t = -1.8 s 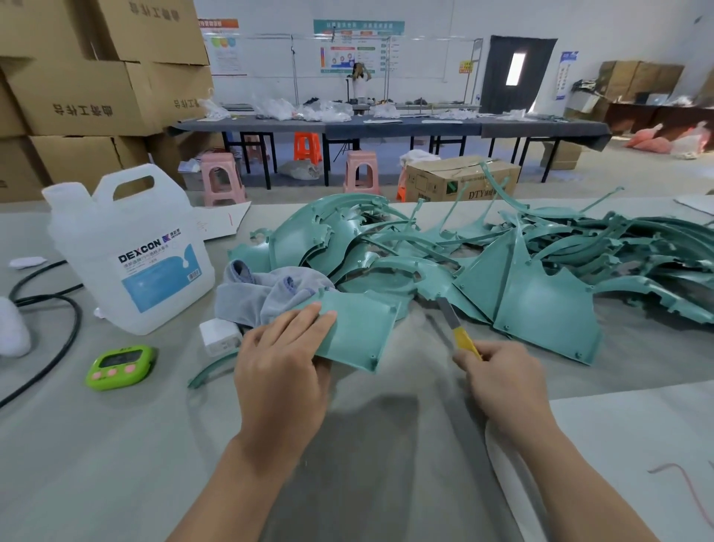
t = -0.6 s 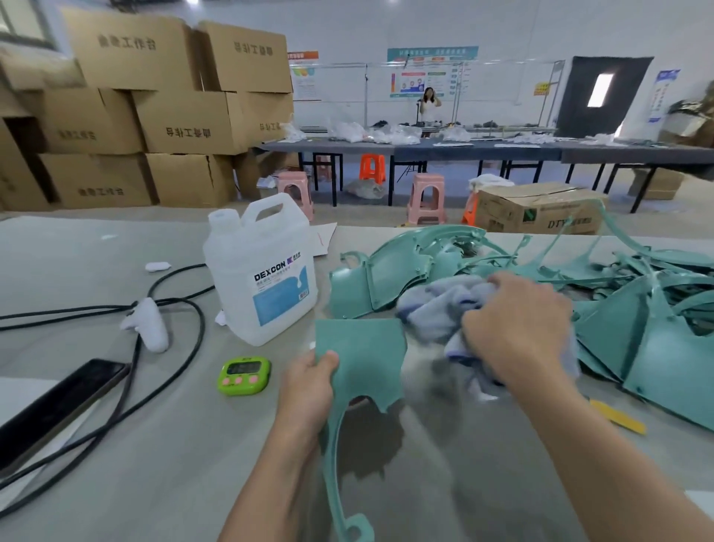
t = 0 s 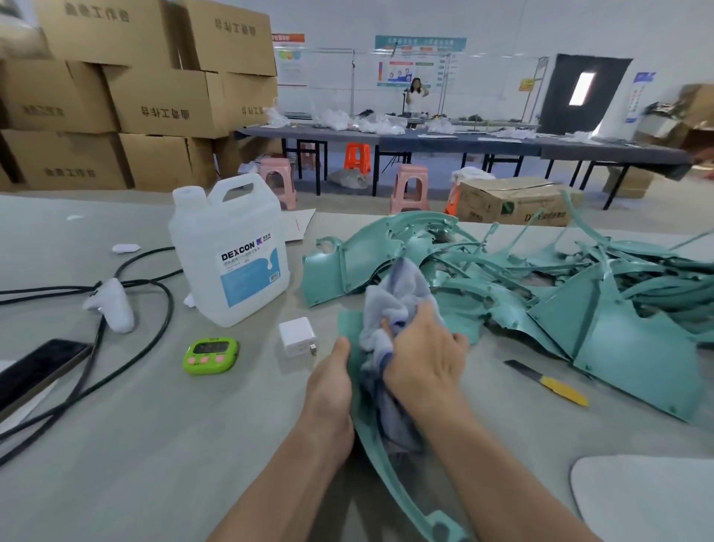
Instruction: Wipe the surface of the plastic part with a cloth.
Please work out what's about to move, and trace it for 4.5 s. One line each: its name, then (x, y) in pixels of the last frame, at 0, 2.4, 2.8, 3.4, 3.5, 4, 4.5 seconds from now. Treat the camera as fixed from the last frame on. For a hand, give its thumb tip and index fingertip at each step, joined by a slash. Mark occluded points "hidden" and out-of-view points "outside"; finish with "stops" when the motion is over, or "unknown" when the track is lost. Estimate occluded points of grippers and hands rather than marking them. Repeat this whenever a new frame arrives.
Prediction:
green plastic part with curved arm: (357, 363) (321, 351) (347, 323) (371, 349) (386, 344) outside hidden
blue-grey cloth: (396, 341) (374, 457) (460, 426) (473, 434) (471, 423) (430, 391) (430, 391)
left hand: (345, 339)/(376, 342) (320, 355)/(342, 362) (323, 325)/(323, 329) (354, 347)/(353, 336) (369, 351)/(371, 340) (628, 421)/(625, 413) unknown
right hand: (393, 318)/(406, 315) (402, 438)/(360, 433) (466, 337)/(461, 300) (483, 384)/(470, 390) (506, 370)/(481, 368) outside unknown

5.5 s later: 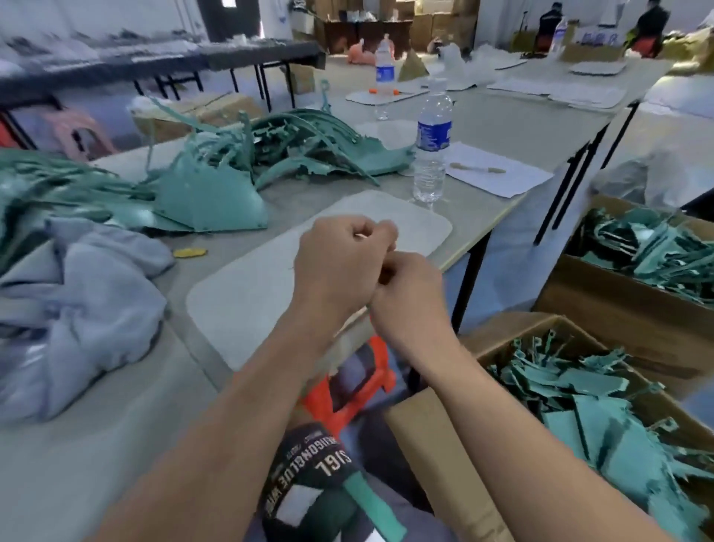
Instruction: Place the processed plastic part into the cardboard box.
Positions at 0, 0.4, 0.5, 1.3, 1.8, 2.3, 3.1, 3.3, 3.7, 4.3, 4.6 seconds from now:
green plastic part with curved arm: hidden hidden hidden (35, 251) (35, 251) (63, 232) outside outside outside (18, 258) (42, 260)
blue-grey cloth: (76, 313) (66, 297) (52, 319) (76, 316) (76, 316) (76, 316) (76, 316) (76, 316) (45, 352) (66, 353) (66, 353)
left hand: (389, 228)/(392, 253) (27, 271)/(41, 262) outside outside outside outside outside outside outside outside outside
right hand: (374, 280)/(380, 301) (129, 272)/(105, 272) (106, 273)/(85, 274) (78, 222)/(66, 211) (44, 196)/(75, 192) (118, 214)/(109, 212) outside (23, 300)/outside (15, 328)/(6, 270) (186, 253)/(193, 255) (205, 250)/(201, 251)

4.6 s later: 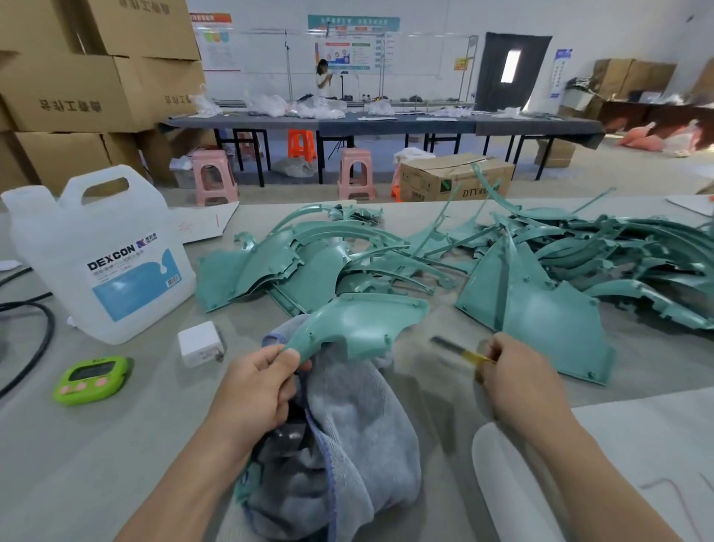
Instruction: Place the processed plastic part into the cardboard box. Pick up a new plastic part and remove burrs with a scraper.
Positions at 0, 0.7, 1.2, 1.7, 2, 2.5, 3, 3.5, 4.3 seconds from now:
yellow-handled scraper knife: (467, 354) (452, 329) (453, 333) (423, 348) (421, 352) (396, 372) (426, 340) (400, 363) (427, 335)
left hand: (292, 350)/(302, 370) (291, 354)/(306, 373) (291, 352)/(305, 370) (286, 351)/(303, 368) (287, 351)/(303, 369) (286, 351)/(302, 370) (291, 352)/(305, 370) (290, 352)/(306, 371) (305, 359)/(321, 376)
right hand: (490, 365)/(490, 369) (457, 345)/(444, 348) (457, 348)/(444, 357) (415, 367)/(414, 376) (418, 371)/(416, 379) (408, 382)/(412, 400) (423, 354)/(421, 371) (403, 373)/(390, 380) (428, 345)/(427, 351)

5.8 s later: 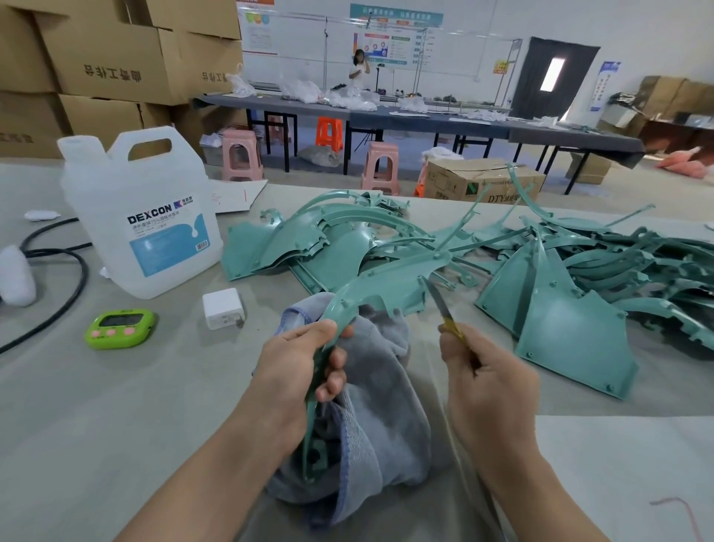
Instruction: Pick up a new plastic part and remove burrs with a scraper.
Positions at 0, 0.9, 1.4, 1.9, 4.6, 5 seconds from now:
green plastic part with curved arm: (385, 287) (393, 313) (414, 322) (348, 260) (365, 371) (362, 363)
yellow-handled scraper knife: (447, 318) (463, 314) (458, 312) (489, 307) (363, 285) (369, 279)
left hand: (334, 325)/(353, 337) (373, 344)/(352, 390) (378, 328)/(373, 300) (323, 267)/(320, 277) (362, 348)/(348, 350) (354, 345)/(347, 347)
right hand: (445, 333)/(445, 335) (444, 331)/(425, 352) (452, 327)/(453, 349) (463, 327)/(449, 346) (353, 313)/(341, 321) (359, 309)/(342, 327)

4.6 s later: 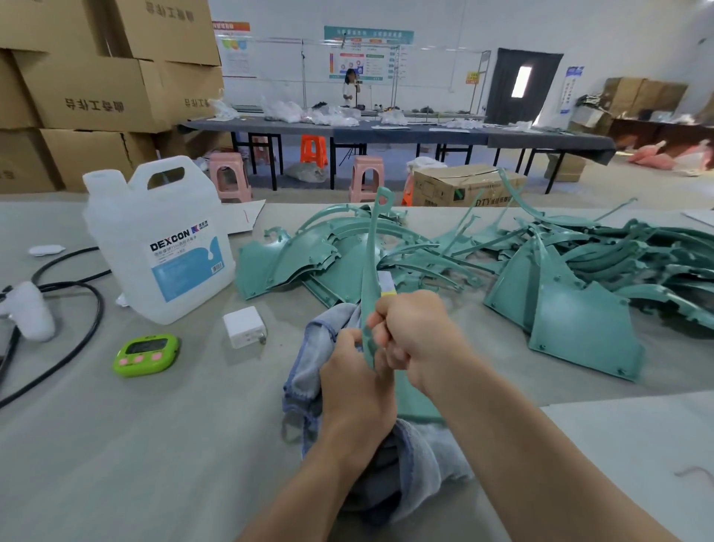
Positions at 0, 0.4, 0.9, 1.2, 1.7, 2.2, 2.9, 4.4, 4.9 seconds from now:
green plastic part with curved arm: (396, 374) (392, 367) (378, 338) (405, 356) (410, 363) (370, 301) (385, 340) (391, 331) (373, 315)
yellow-handled scraper knife: (387, 292) (395, 285) (399, 324) (446, 291) (408, 305) (445, 290) (432, 334) (540, 339) (421, 287)
left hand: (391, 352)/(377, 355) (382, 350)/(377, 352) (383, 352)/(379, 351) (376, 338)/(381, 333) (383, 329)/(395, 311) (378, 338)/(373, 315) (375, 350)/(387, 323) (371, 344)/(392, 323) (354, 339)/(352, 341)
right hand: (380, 319)/(371, 328) (386, 314)/(376, 332) (392, 352)/(385, 372) (436, 317)/(424, 344) (419, 324)/(424, 344) (432, 310)/(420, 327) (433, 355)/(446, 384) (538, 348)/(521, 366) (424, 303)/(437, 327)

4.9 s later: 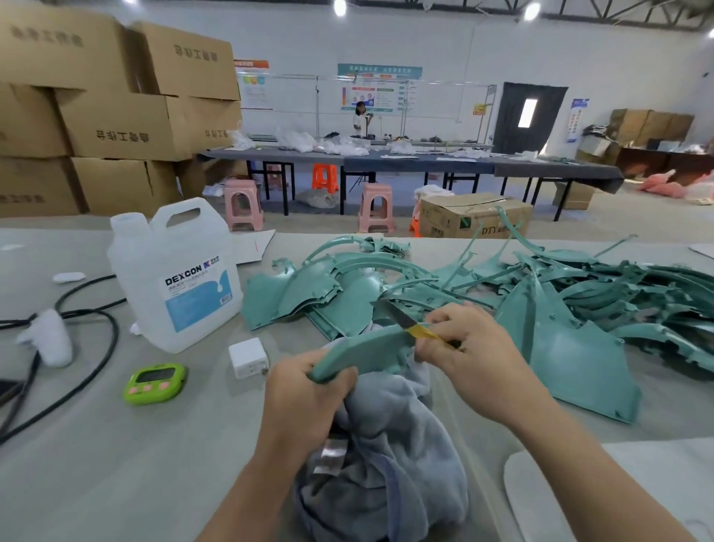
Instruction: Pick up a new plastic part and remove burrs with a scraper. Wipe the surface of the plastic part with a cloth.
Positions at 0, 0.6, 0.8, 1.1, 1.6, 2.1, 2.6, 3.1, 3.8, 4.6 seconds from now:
green plastic part with curved arm: (368, 352) (312, 329) (274, 309) (337, 317) (335, 324) (328, 320) (316, 321) (253, 328) (254, 333) (343, 386)
yellow-handled scraper knife: (413, 327) (431, 333) (468, 310) (434, 284) (366, 330) (387, 295) (330, 312) (475, 379) (475, 385) (476, 395)
blue-grey cloth: (382, 456) (382, 456) (382, 456) (382, 456) (382, 456) (382, 456) (382, 456) (382, 456) (372, 440) (382, 391)
left hand: (349, 375)/(347, 378) (324, 346)/(314, 326) (282, 323)/(257, 300) (332, 344)/(319, 362) (330, 347)/(324, 352) (325, 343)/(322, 358) (316, 345)/(313, 352) (265, 335)/(246, 320) (245, 349)/(242, 333) (342, 394)/(363, 372)
right hand: (415, 342)/(428, 367) (426, 364)/(424, 383) (460, 333)/(450, 357) (433, 302)/(440, 344) (378, 344)/(405, 384) (404, 295)/(431, 337) (346, 325)/(368, 352) (475, 378)/(490, 406) (418, 387)/(435, 398) (375, 366)/(377, 361)

